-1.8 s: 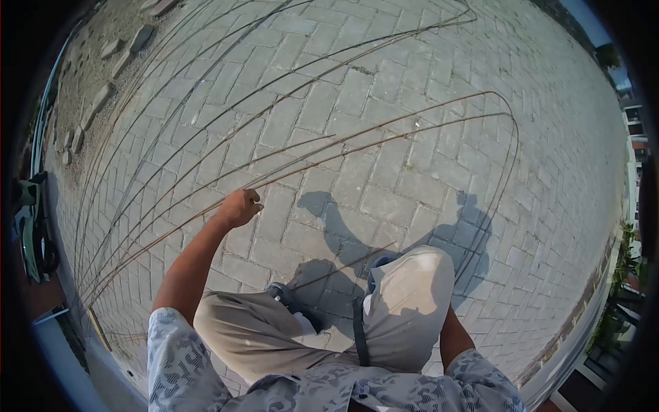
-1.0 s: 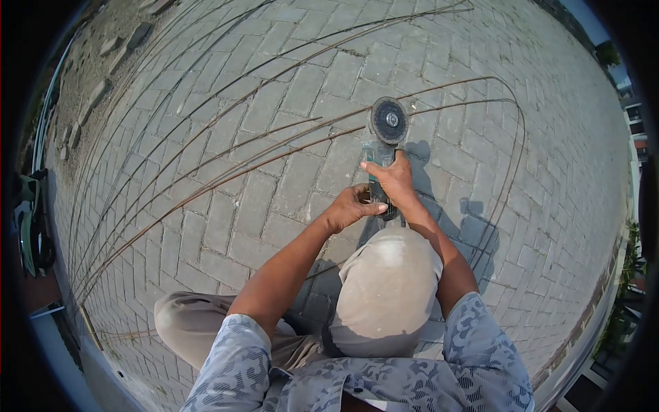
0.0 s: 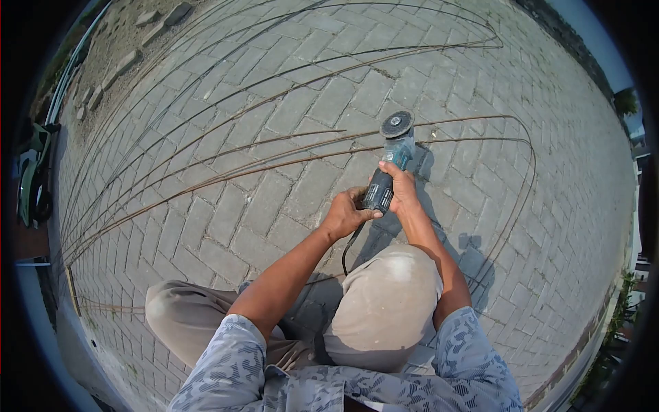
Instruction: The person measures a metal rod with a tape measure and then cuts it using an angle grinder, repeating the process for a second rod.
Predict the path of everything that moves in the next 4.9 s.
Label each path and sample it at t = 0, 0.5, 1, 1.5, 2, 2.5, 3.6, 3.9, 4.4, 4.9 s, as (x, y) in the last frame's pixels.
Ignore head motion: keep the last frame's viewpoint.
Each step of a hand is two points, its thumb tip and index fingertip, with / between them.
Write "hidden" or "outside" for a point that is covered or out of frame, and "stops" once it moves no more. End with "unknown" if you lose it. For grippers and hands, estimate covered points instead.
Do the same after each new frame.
teal angle grinder: (391, 160) (386, 171) (381, 173) (379, 171) (379, 172) (377, 164) (374, 152) (373, 152) (393, 176) (396, 187)
long rusty metal rod: (284, 156) (284, 156) (284, 156) (284, 156) (284, 156) (275, 158) (274, 159) (275, 159) (279, 159) (293, 193)
left hand: (381, 216)/(371, 192) (318, 205)/(298, 172) (289, 229)/(274, 187) unknown
right hand: (381, 163)/(382, 167) (377, 181)/(385, 178) (373, 184)/(381, 181) (373, 182)/(380, 180) (374, 183)/(380, 181) (371, 177)/(377, 173) (367, 163)/(373, 161) (367, 164)/(373, 163) (386, 190)/(393, 188) (392, 205)/(398, 202)

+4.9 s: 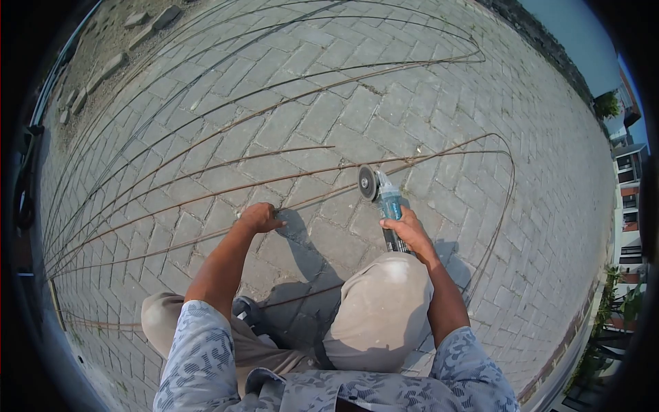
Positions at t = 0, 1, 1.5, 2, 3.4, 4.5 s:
teal angle grinder: (387, 204) (385, 211) (385, 210) (387, 207) (390, 208) (417, 214)
long rusty metal rod: (283, 209) (279, 211) (280, 213) (282, 216) (277, 217) (255, 214)
left hand: (285, 223)/(272, 216) (298, 206)/(286, 212) (307, 209)/(296, 210) (316, 206)/(303, 211) (317, 206)/(303, 213) (300, 196)/(291, 180)
right hand: (383, 221)/(388, 218) (384, 229)/(390, 223) (385, 228)/(388, 222) (385, 225)/(390, 222) (388, 229)/(392, 222) (412, 235)/(415, 229)

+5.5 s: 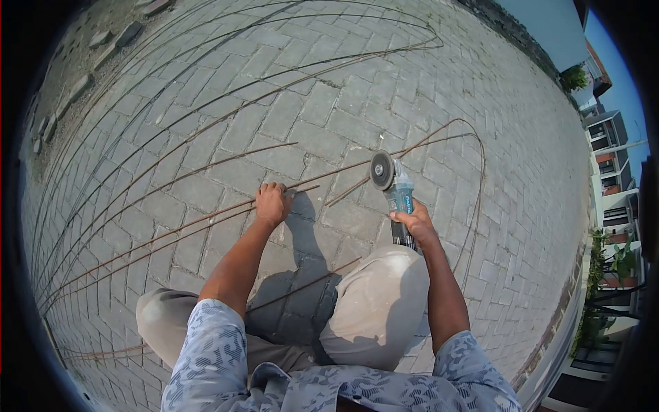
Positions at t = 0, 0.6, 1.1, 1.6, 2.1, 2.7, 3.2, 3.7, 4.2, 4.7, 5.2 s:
teal angle grinder: (398, 197) (438, 207) (420, 194) (385, 193) (360, 202) (357, 204) (361, 196) (376, 196) (381, 197) (386, 198) (387, 196)
long rusty metal rod: (268, 196) (301, 185) (258, 199) (258, 203) (254, 207) (255, 208) (260, 205) (272, 202) (274, 202) stops
left hand: (291, 199)/(284, 191) (335, 183)/(332, 182) (265, 179)/(260, 172) (267, 198)/(261, 194) (279, 199)/(269, 205) (279, 200)/(269, 205) (288, 198)/(276, 206) (301, 195)/(288, 204) (306, 193)/(292, 203) (310, 191)/(294, 201) (311, 190)/(296, 200)
right hand: (394, 214)/(397, 210) (432, 219)/(433, 216) (414, 206)/(415, 202) (382, 212)/(385, 207) (361, 223)/(365, 216) (357, 226)/(361, 218) (361, 216)/(366, 209) (375, 217)/(378, 210) (380, 216)/(384, 210) stops

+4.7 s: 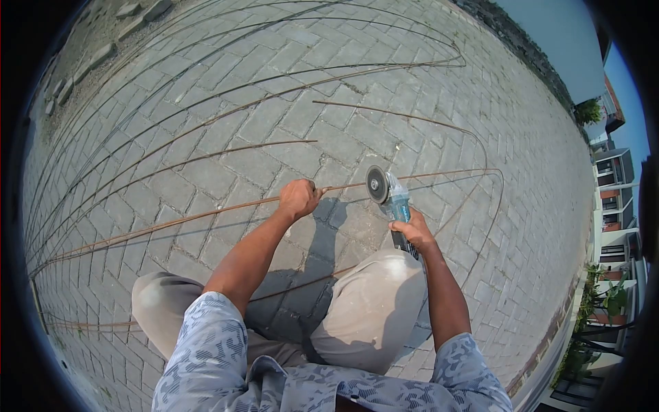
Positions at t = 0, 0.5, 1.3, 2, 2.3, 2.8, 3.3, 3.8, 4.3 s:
teal angle grinder: (397, 207) (399, 206) (394, 211) (400, 170) (390, 174) (358, 184) (326, 209) (380, 214) (402, 222)
long rusty metal rod: (285, 197) (287, 197) (282, 184) (265, 188) stops
left hand: (325, 191)/(308, 199) (326, 190)/(310, 197) (324, 176)/(311, 183) (388, 223)/(367, 212) (379, 228)/(362, 217) (367, 232)/(357, 223) (329, 281)/(322, 278) (187, 204)/(180, 208) (196, 199)/(193, 199)
right hand: (393, 225)/(397, 219) (395, 223)/(398, 217) (393, 231)/(396, 227) (388, 170)/(393, 177) (380, 177)/(384, 181) (353, 193)/(351, 198) (328, 229)/(334, 208) (374, 231)/(384, 221) (393, 231)/(401, 227)

